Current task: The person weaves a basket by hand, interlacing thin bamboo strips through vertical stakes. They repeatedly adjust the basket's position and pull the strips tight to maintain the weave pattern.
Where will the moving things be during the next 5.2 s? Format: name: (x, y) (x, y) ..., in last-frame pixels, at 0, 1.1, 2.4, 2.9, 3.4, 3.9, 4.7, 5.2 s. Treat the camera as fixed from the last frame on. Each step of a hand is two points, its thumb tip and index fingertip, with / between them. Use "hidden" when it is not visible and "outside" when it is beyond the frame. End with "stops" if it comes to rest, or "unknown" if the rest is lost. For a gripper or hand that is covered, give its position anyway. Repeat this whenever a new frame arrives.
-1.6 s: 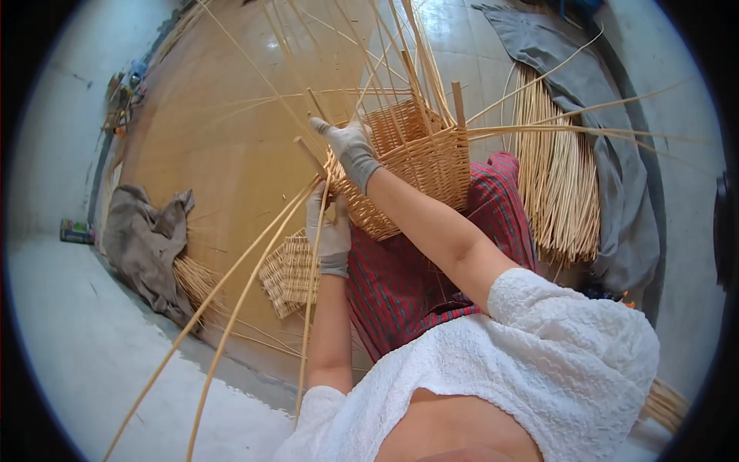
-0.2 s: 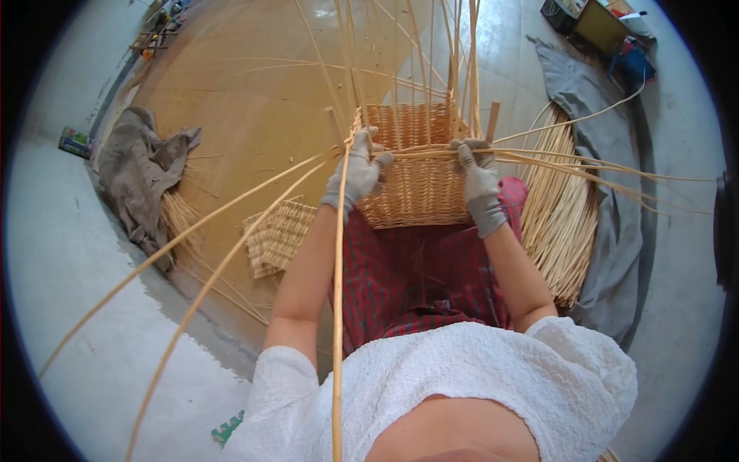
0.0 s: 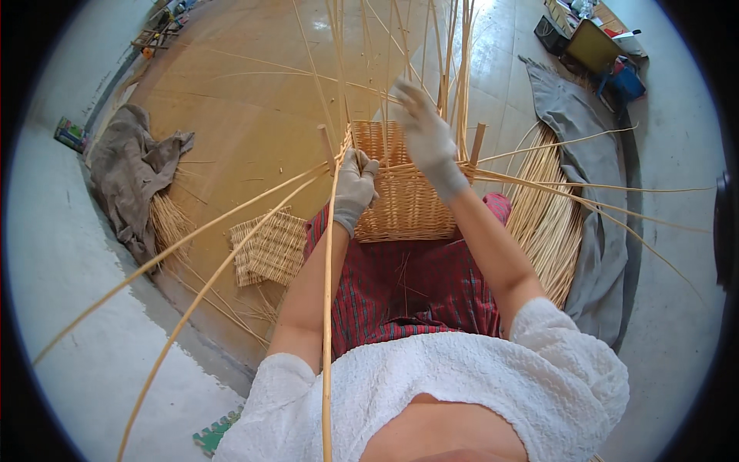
long thin bamboo strip: (328, 300) (328, 300) (474, 99) (574, 201) (350, 55) (583, 130) (595, 158) (565, 145)
left hand: (376, 161)/(365, 164) (434, 151)/(426, 165) (325, 159)/(320, 139) (364, 180)/(344, 166) (361, 162)/(344, 158) (355, 183)/(342, 168) (411, 150)/(392, 160) (452, 158)/(449, 162)
right hand: (403, 119)/(400, 90) (448, 87)/(457, 49) (433, 175)/(425, 192) (434, 167)/(435, 158) (358, 89)/(355, 67) (455, 150)/(462, 133) (486, 165)/(488, 157) (513, 136)/(519, 133)

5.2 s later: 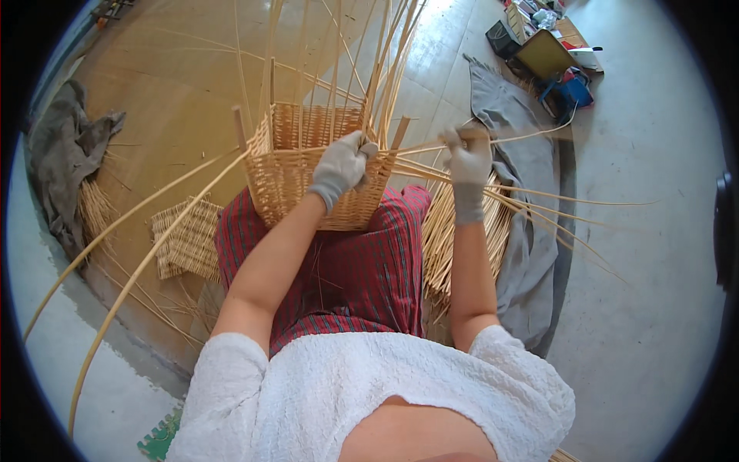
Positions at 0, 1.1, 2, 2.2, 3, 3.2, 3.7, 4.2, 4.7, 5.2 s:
long thin bamboo strip: (129, 283) (129, 283) (149, 292) (409, 98) (390, 32) (512, 115) (392, 45) hidden hidden hidden
long thin bamboo strip: (110, 229) (110, 229) (110, 229) (110, 229) (110, 229) (110, 229) (110, 229) (110, 229) (186, 328) (399, 132)
left hand: (372, 147)/(369, 151) (325, 139)/(332, 133) (264, 162)/(248, 146) (270, 165)/(257, 150) (296, 142)/(287, 159) (296, 120)/(278, 121) (344, 141)/(338, 141) (347, 143)/(341, 131) (220, 116)/(251, 126) (265, 138)/(261, 138)
right hand: (440, 127)/(447, 125) (382, 142)/(395, 124) (209, 226)/(172, 216) (363, 112)/(373, 99) (369, 117)/(383, 91) (382, 143)/(383, 132) (401, 110)/(419, 89) (391, 192)/(384, 188) (220, 274)/(224, 259) (342, 138)/(333, 141)

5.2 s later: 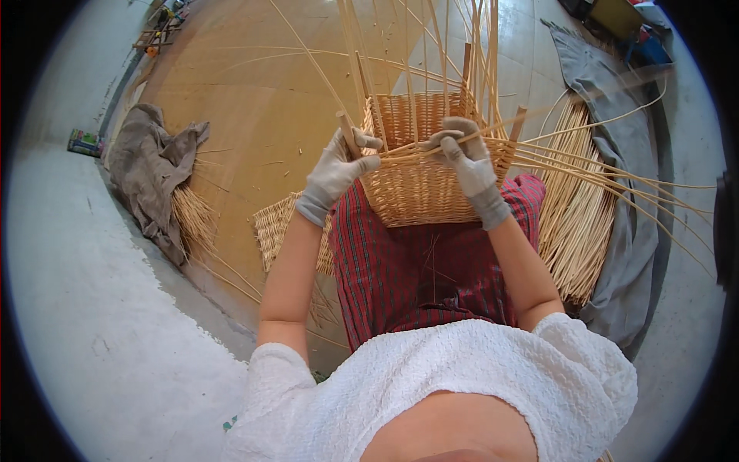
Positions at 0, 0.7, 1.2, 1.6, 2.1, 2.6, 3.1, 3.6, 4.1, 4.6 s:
woven wicker basket: (430, 159) (427, 160) (433, 163) (435, 160) (426, 160) (429, 159) (444, 166) (408, 207) (427, 188) (459, 185)
long thin bamboo strip: (508, 122) (577, 144) (633, 189) outside (639, 208) hidden hidden hidden hidden hidden
left hand: (367, 136)/(362, 135) (381, 139)/(362, 135) (344, 121)/(324, 126) (431, 127)/(423, 138) (476, 132)/(471, 123) (462, 143)/(457, 125) (416, 170)/(398, 152) (225, 355)/(210, 245) (452, 258)/(380, 141) (461, 169)/(454, 128)
right hand: (449, 131)/(440, 134) (464, 127)/(453, 126) (513, 132)/(518, 126) (461, 54)/(453, 24) (558, 158)/(552, 158) (527, 156)/(530, 134) (454, 207)/(431, 212) (453, 198)/(429, 201) (427, 190)/(410, 181) (393, 235)/(382, 236)

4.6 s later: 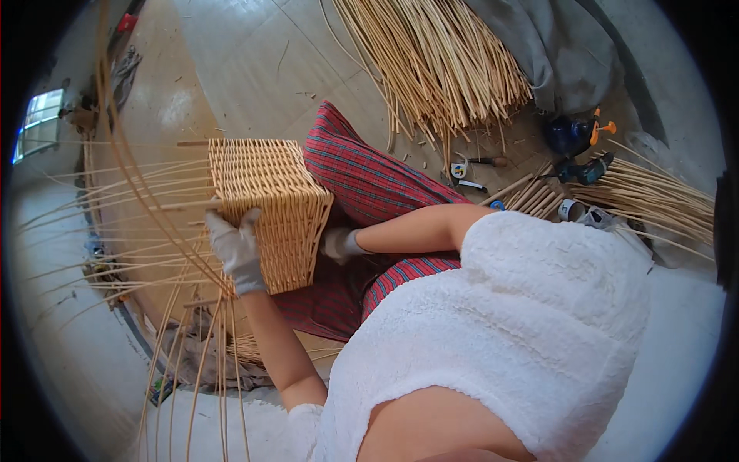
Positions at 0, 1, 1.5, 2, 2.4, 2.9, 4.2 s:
woven wicker basket: (266, 214) (251, 184) (251, 173) (250, 182) (251, 176) (253, 175) (229, 257)
long thin bamboo strip: hidden hidden hidden hidden hidden (393, 102) (279, 83)
long thin bamboo strip: hidden hidden hidden hidden hidden (401, 102) (275, 89)
long thin bamboo strip: hidden hidden hidden hidden hidden (409, 102) (304, 59)
left hand: (251, 209)/(217, 204) (267, 209)/(229, 197) (267, 210)/(230, 198) (265, 209)/(226, 198) (266, 209)/(227, 196) (264, 205)/(227, 194) (308, 225)/(271, 206)
right hand: (312, 256)/(314, 260) (391, 97)/(394, 86) (397, 91)/(402, 91) (408, 110)/(408, 103) (397, 101)/(404, 91) (401, 123)/(409, 124) (319, 123)/(304, 138)

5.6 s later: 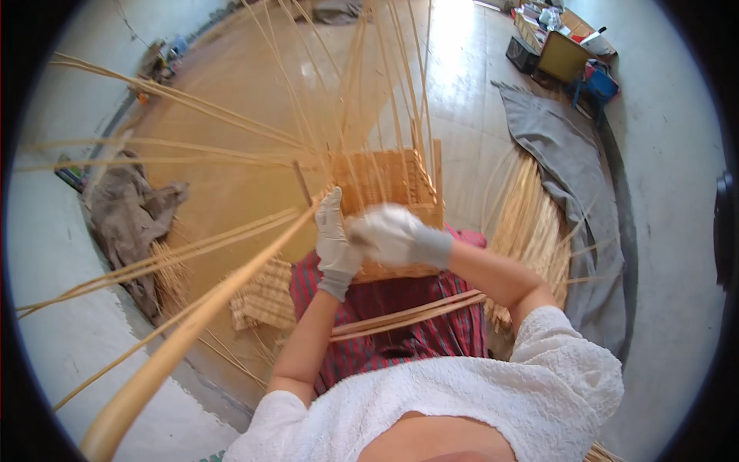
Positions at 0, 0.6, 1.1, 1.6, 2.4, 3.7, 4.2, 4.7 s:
woven wicker basket: (381, 210) (389, 224) (382, 222) (378, 213) (394, 214) (392, 218) (389, 218) (394, 213)
long thin bamboo strip: (427, 306) (426, 202) (557, 196) (559, 127) (526, 148) (288, 191) (476, 157) hidden
long thin bamboo strip: (427, 312) (427, 312) (427, 312) (427, 312) (427, 312) (427, 312) (427, 312) (457, 258)
left hand: (368, 224)/(340, 195) (362, 245)/(364, 242) (386, 220)/(374, 194) (406, 202)/(403, 200) (441, 218)/(429, 185) (365, 189)/(368, 185) (472, 188)/(457, 135) (396, 261)/(395, 253)
right hand: (362, 255)/(361, 241) (473, 228)/(472, 215) (514, 195)/(518, 190) (467, 179)/(470, 172) (478, 178)/(474, 175) (423, 208)/(433, 189) (433, 186)/(442, 181) (415, 258)/(413, 252)

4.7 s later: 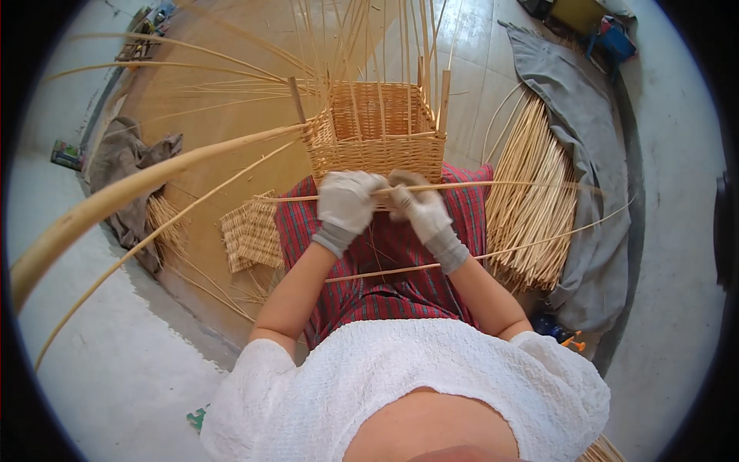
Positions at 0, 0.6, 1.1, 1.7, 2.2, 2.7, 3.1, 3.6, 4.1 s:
long thin bamboo strip: (445, 186) (508, 146) (521, 117) (491, 134) (540, 120) stops
long thin bamboo strip: (473, 258) (473, 258) (473, 258) (473, 258) (427, 164) (514, 136) (521, 128) (388, 5) (548, 91)
left hand: (381, 189)/(381, 181) (363, 154)/(349, 124) (393, 130)/(386, 128) (398, 123)/(397, 135) (328, 186)/(338, 180) (337, 155)/(320, 133) (345, 142)/(331, 124) (371, 125)/(369, 139) (376, 107)/(358, 105)
right hand: (401, 187)/(399, 180) (542, 149)/(542, 141) (516, 116)/(514, 114) (472, 117)/(477, 104) (441, 187)/(440, 177) (467, 133)/(468, 134) (454, 130)/(455, 131) (380, 52)/(385, 16) (451, 126)/(454, 116)

